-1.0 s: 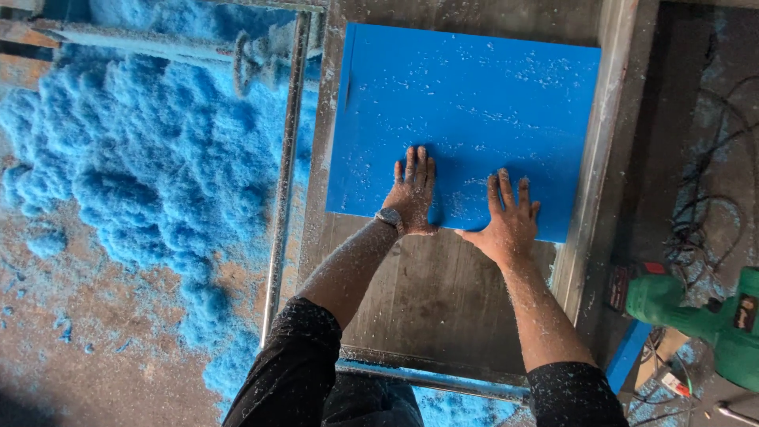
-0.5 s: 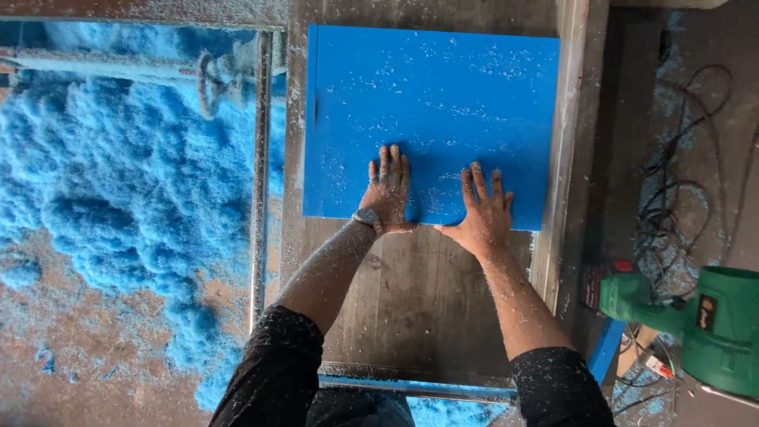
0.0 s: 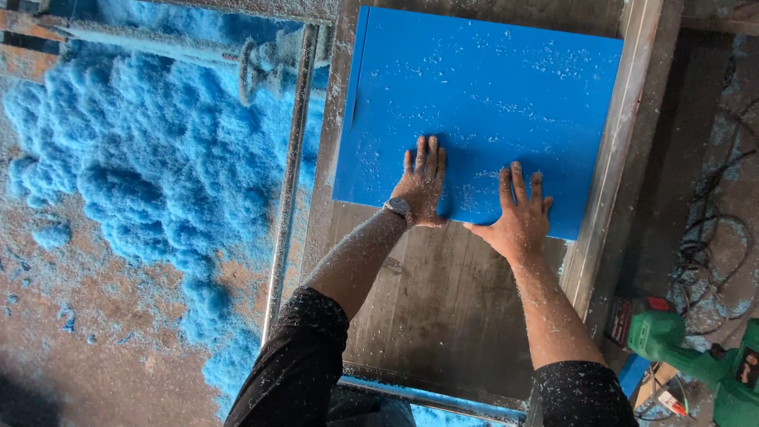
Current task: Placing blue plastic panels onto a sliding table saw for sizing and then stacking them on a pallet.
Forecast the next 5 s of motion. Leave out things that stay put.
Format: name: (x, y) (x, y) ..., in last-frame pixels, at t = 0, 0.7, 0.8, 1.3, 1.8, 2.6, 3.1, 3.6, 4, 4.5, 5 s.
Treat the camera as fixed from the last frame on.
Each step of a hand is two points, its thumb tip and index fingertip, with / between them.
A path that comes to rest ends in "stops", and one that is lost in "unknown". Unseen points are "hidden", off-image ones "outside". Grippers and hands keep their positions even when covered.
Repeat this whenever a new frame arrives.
blue plastic panel: (477, 121) (465, 106) (472, 105) (486, 109) (493, 67) outside stops
left hand: (445, 228)/(438, 150) (444, 214)/(434, 136) (445, 214)/(436, 135) (448, 210)/(442, 132) (456, 170)/(449, 88) (532, 152)/(526, 137) (364, 356)/(364, 342) (299, 270)/(303, 264) (238, 220)/(245, 218) (243, 87)/(236, 97) (368, 12)/(359, 18)
right hand: (468, 227)/(504, 170) (469, 214)/(503, 153) (469, 212)/(503, 152) (472, 211)/(508, 153) (482, 176)/(510, 143) (467, 272)/(486, 244) (446, 253)/(475, 226) (435, 279)/(453, 277) (370, 271)/(364, 287) (304, 220)/(303, 230) (301, 222)/(293, 228)

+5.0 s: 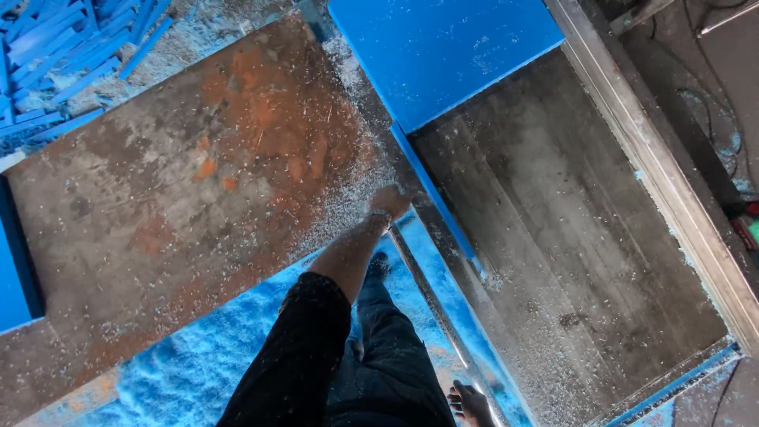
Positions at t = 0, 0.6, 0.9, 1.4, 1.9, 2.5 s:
blue plastic panel: (441, 42) (441, 42) (441, 42) (441, 42) (453, 7) (345, 46)
blue plastic offcut strip: (433, 192) (401, 157) (287, 94) outside outside outside
left hand: (416, 192)/(398, 197) (391, 151)/(383, 168) (263, 100)/(273, 110) (242, 34)/(254, 39) outside (258, 95)/(258, 106)
right hand: (456, 380)/(450, 390) (430, 336)/(431, 348) (389, 257)/(391, 265) (296, 185)/(338, 151) (281, 156)/(334, 123) (308, 204)/(324, 182)

